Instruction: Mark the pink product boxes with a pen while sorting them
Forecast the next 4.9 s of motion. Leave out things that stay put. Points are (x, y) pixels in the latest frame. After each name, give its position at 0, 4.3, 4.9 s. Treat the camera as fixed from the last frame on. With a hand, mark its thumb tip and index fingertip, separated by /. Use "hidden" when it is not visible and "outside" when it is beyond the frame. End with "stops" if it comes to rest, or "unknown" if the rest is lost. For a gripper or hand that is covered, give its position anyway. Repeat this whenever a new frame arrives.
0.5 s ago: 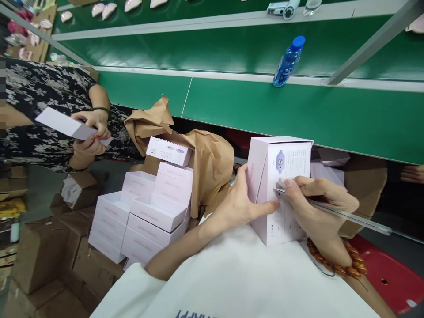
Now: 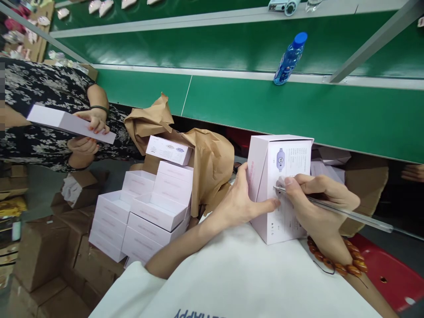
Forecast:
clear pen with black cap: (338, 210) hidden (327, 173)
pink product box: (169, 150) (151, 137) (209, 142)
left hand: (290, 205)/(255, 164) (173, 145)/(172, 148) (220, 164)/(205, 156)

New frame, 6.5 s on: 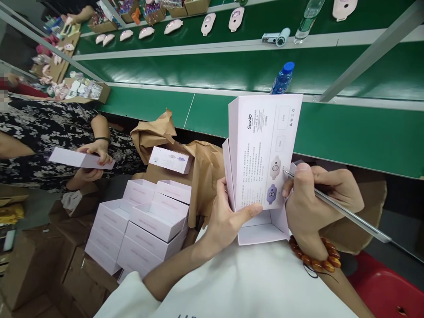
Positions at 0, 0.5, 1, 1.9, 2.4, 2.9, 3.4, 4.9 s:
clear pen with black cap: (348, 213) (365, 204) (386, 194) (335, 209) (315, 204) (292, 198) (266, 192) (327, 245)
pink product box: (262, 166) (273, 169) (264, 188) (291, 192) (308, 177) stops
pink product box: (170, 160) (170, 160) (170, 160) (170, 160) (170, 159) (168, 159) (224, 167) (249, 187)
left hand: (263, 204)/(236, 182) (265, 210)/(240, 183) (245, 192)/(236, 179) (302, 212)/(280, 172) (192, 171)/(195, 156) (174, 173)/(178, 152) (219, 190)/(251, 171) (253, 204)/(228, 179)

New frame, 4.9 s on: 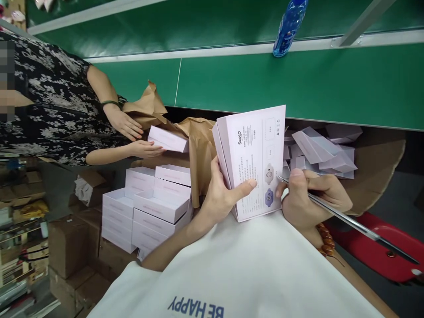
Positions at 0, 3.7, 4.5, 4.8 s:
clear pen with black cap: (346, 219) (286, 162) (378, 200) (367, 202)
pink product box: hidden (171, 144) (276, 176) (285, 176)
left hand: (257, 181)/(227, 157) (155, 120)/(156, 112) (269, 205)/(233, 142) (290, 208)/(253, 142)
right hand: (291, 169)/(302, 202) (246, 150)/(243, 125) (316, 142)/(308, 147) (284, 165)/(298, 177)

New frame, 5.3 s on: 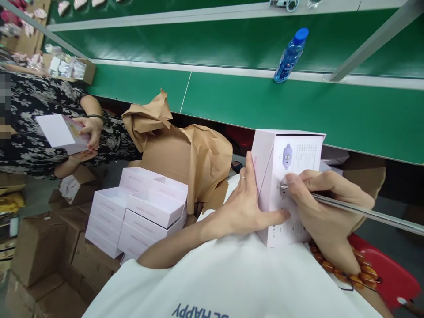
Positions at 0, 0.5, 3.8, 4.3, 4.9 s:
clear pen with black cap: (354, 208) (354, 202) (337, 189) (305, 183) (287, 180)
pink product box: (287, 186) (288, 182) (272, 165) (297, 169) (318, 173)
left hand: (297, 224)/(250, 150) (298, 218)/(248, 149) (257, 156)/(267, 161) (173, 156)/(183, 142) (173, 164)/(185, 145)
right hand: (286, 172)/(303, 203) (282, 169)/(299, 197) (288, 163)/(290, 157) unknown

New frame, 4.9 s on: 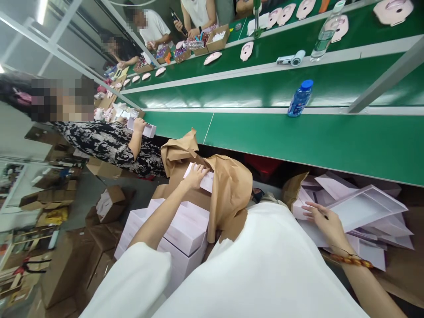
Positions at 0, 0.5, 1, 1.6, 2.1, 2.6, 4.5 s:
clear pen with black cap: (320, 212) (300, 199) (321, 228) (338, 256) (357, 270) (359, 271) (407, 297)
pink product box: (201, 178) (218, 185) (254, 184) (250, 199) (255, 202) (260, 204) (260, 196)
left hand: (197, 188)/(208, 170) (204, 192)/(221, 173) (254, 194)/(240, 166) (260, 206)/(243, 186) (267, 214)/(243, 186) (271, 216)/(246, 188) (227, 166)/(248, 164)
right hand: (299, 201)/(300, 204) (265, 191)/(263, 176) (276, 211)/(274, 185) (283, 216)/(291, 222) (295, 214)/(314, 248) (297, 213)/(314, 246) (379, 225)/(349, 254)

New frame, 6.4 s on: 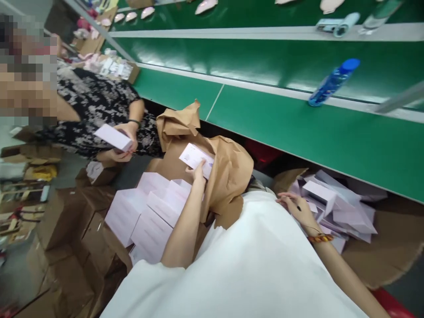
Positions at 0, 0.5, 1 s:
clear pen with black cap: (294, 203) (297, 214) (386, 240)
pink product box: (197, 161) (196, 152) (216, 147)
left hand: (197, 157)/(194, 160) (200, 145)/(198, 148) (230, 163)/(186, 140)
right hand: (278, 192)/(278, 197) (283, 201)/(283, 203) (357, 196)/(315, 192)

